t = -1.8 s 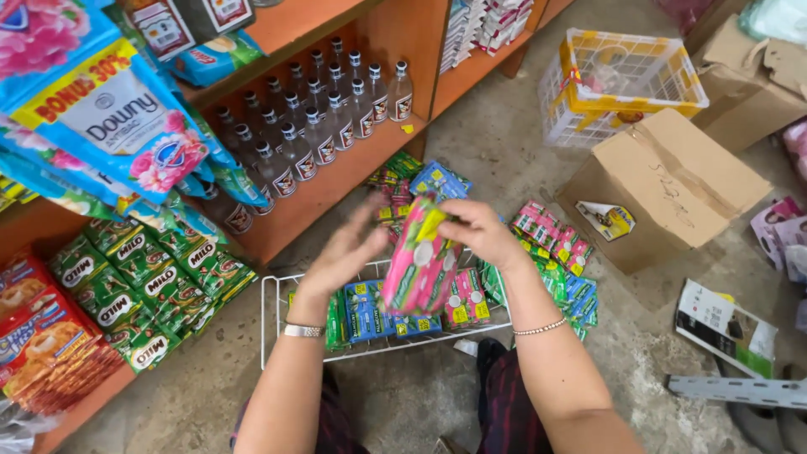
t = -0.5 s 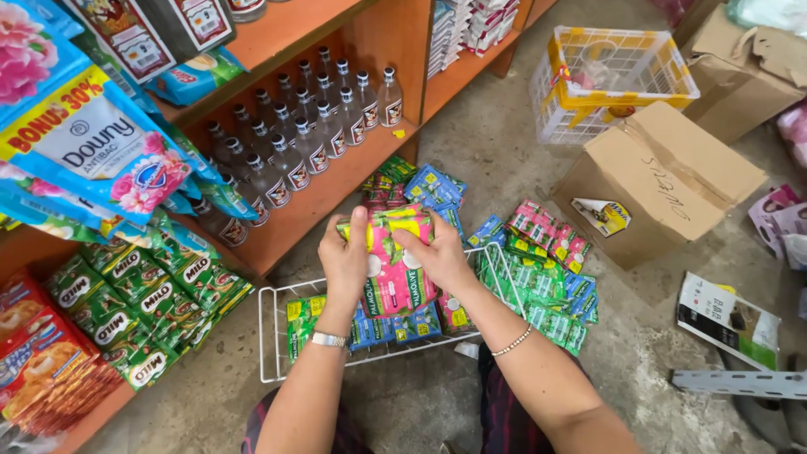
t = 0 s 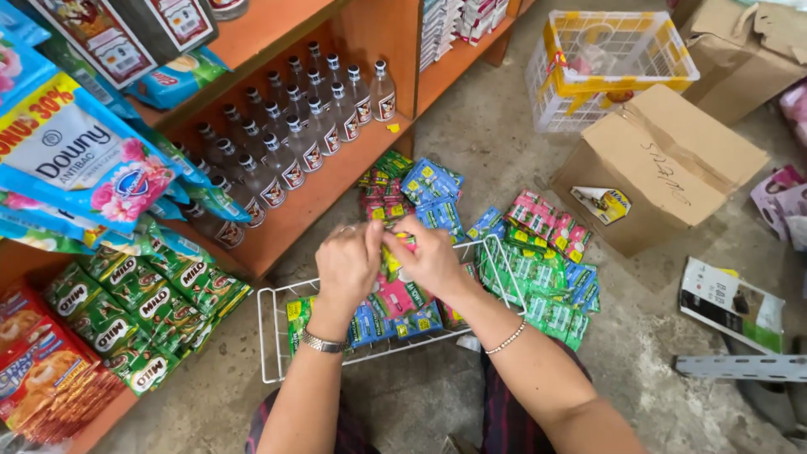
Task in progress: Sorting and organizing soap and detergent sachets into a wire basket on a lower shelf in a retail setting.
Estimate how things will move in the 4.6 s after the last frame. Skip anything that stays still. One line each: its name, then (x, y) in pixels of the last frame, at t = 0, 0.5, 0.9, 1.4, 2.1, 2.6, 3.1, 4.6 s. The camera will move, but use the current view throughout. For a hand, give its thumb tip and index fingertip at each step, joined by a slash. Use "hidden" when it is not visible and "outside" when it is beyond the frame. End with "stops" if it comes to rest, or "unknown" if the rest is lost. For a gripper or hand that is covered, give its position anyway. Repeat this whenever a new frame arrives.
pink Palmolive sachet strip: (396, 275) (383, 272) (379, 275) (371, 240) (336, 196) (395, 228) (391, 244) (374, 239)
left hand: (372, 218)/(364, 221) (358, 210)/(346, 230) (350, 207)/(341, 231) (354, 209)/(337, 213) (331, 208)/(338, 208) (351, 214)/(340, 193) (361, 215)/(348, 221) (351, 202)/(339, 205)
right hand: (386, 237)/(396, 231) (378, 253)/(382, 232) (370, 263)/(373, 233) (386, 232)/(391, 207) (411, 233)/(408, 215) (441, 193)/(447, 180) (411, 211)/(422, 207) (387, 238)/(391, 221)

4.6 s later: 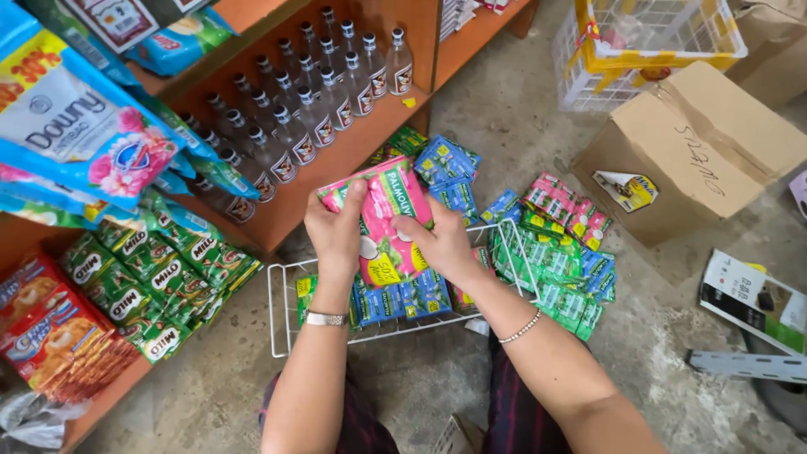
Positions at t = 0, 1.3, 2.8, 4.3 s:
pink Palmolive sachet strip: (383, 222) (461, 246) (492, 245) (468, 269)
green Palmolive sachet strip: (549, 261) (549, 261) (549, 261) (548, 189)
left hand: (360, 183)/(348, 185) (452, 253)/(436, 249) (495, 235)/(497, 225) (539, 169)/(534, 157)
right hand: (397, 221)/(402, 203) (470, 237)/(481, 237) (518, 243)/(517, 239) (570, 154)/(577, 149)

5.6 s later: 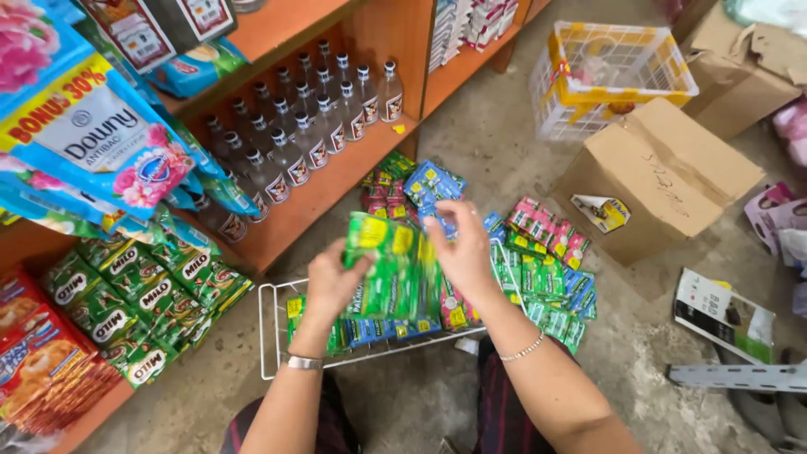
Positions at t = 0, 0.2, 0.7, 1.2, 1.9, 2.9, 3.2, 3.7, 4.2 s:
green Palmolive sachet strip: (391, 267) (376, 251) (380, 250) (379, 262) (392, 266) (379, 218) (375, 212) (353, 221) (390, 237)
left hand: (379, 257)/(369, 243) (371, 244)/(369, 224) (377, 235)/(361, 222) (354, 216)/(345, 230) (352, 213)/(345, 246) (361, 216)/(353, 216) (361, 208)/(350, 210) (301, 218)/(335, 203) (369, 216)/(343, 218)
right hand: (414, 233)/(425, 214) (412, 232)/(420, 215) (389, 249)/(394, 219) (384, 235)/(394, 223) (394, 239)/(409, 217) (387, 237)/(390, 218) (384, 253)/(389, 231) (359, 274)/(369, 237) (416, 229)/(421, 219)

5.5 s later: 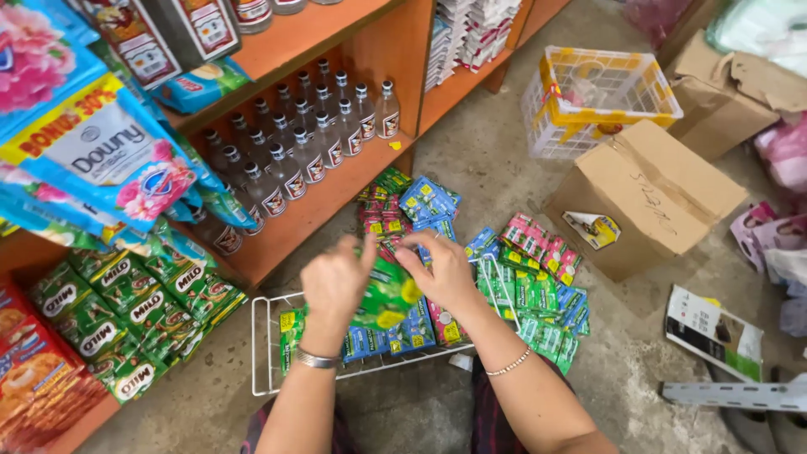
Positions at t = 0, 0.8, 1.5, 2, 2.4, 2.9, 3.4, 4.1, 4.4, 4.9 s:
green Palmolive sachet strip: (382, 290) (384, 268) (379, 236) (341, 309) (328, 339) (322, 332) (310, 335) (317, 323) stops
blue Palmolive sachet strip: (435, 232) (435, 232) (435, 232) (435, 232) (435, 232) (435, 232) (435, 232) (444, 236) (449, 229) (474, 193)
left hand: (371, 234)/(354, 247) (370, 237)/(359, 234) (375, 237)/(354, 239) (338, 301)/(316, 318) (318, 344)/(294, 347) (319, 368)/(309, 338) (325, 346)/(320, 347) (426, 251)/(412, 248) (439, 238)/(429, 224) (415, 199)/(410, 180)
right hand: (399, 249)/(409, 249) (409, 240)/(409, 227) (399, 257)/(407, 240) (354, 320)/(363, 313) (349, 350)/(348, 342) (340, 355)/(345, 343) (356, 324)/(361, 326) (462, 253)/(472, 236) (460, 238)/(463, 232) (480, 183)/(472, 179)

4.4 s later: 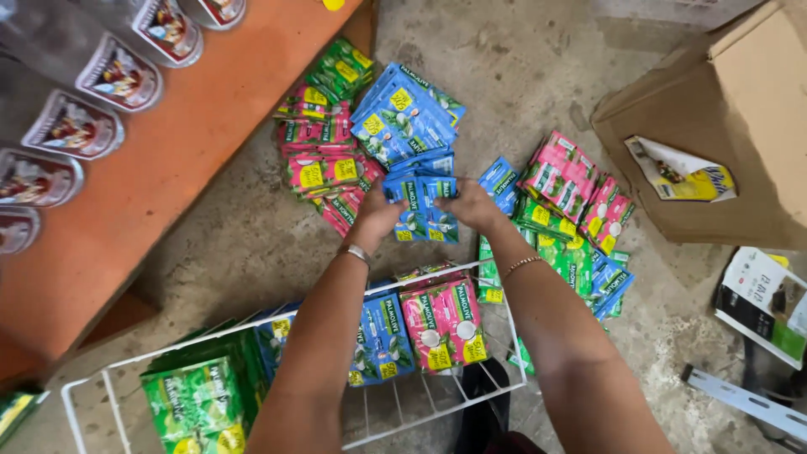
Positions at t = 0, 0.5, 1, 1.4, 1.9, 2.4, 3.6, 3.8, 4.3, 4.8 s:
blue Palmolive sachet strip: (421, 207) (486, 296) hidden outside hidden hidden outside outside outside outside
left hand: (405, 201)/(389, 175) (336, 261)/(320, 205) outside outside unknown
right hand: (438, 204)/(442, 189) (507, 225)/(481, 199) unknown

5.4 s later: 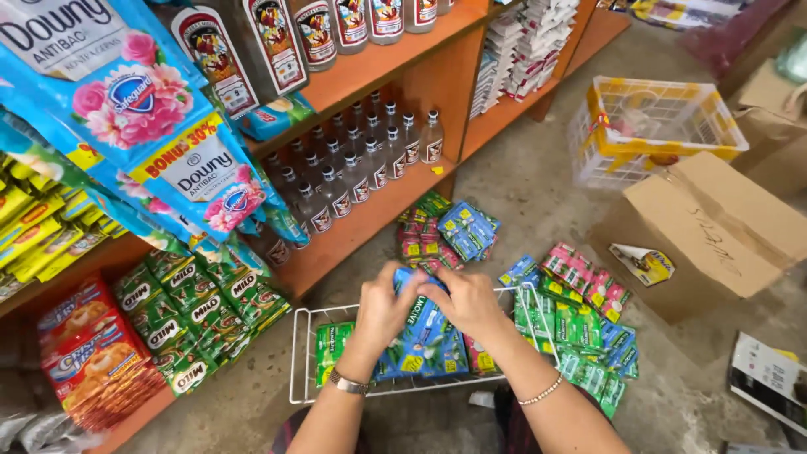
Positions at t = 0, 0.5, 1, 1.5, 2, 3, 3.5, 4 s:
blue Palmolive sachet strip: (420, 322) (422, 271) (412, 282) (387, 305) (402, 316) (411, 317) (407, 277) (405, 255)
left hand: (417, 277)/(402, 269) (392, 267)/(383, 262) (377, 261)/(367, 260) (352, 271)/(349, 273) (368, 265)/(356, 270) (384, 264)/(380, 278) (383, 269)/(377, 271) (392, 260)/(375, 264)
right hand: (420, 290)/(434, 275) (471, 252)/(469, 264) (437, 270)/(439, 259) (409, 301)/(422, 282) (393, 317)/(413, 290) (409, 294)/(422, 277) (413, 294)/(424, 270) (423, 290)/(426, 268)

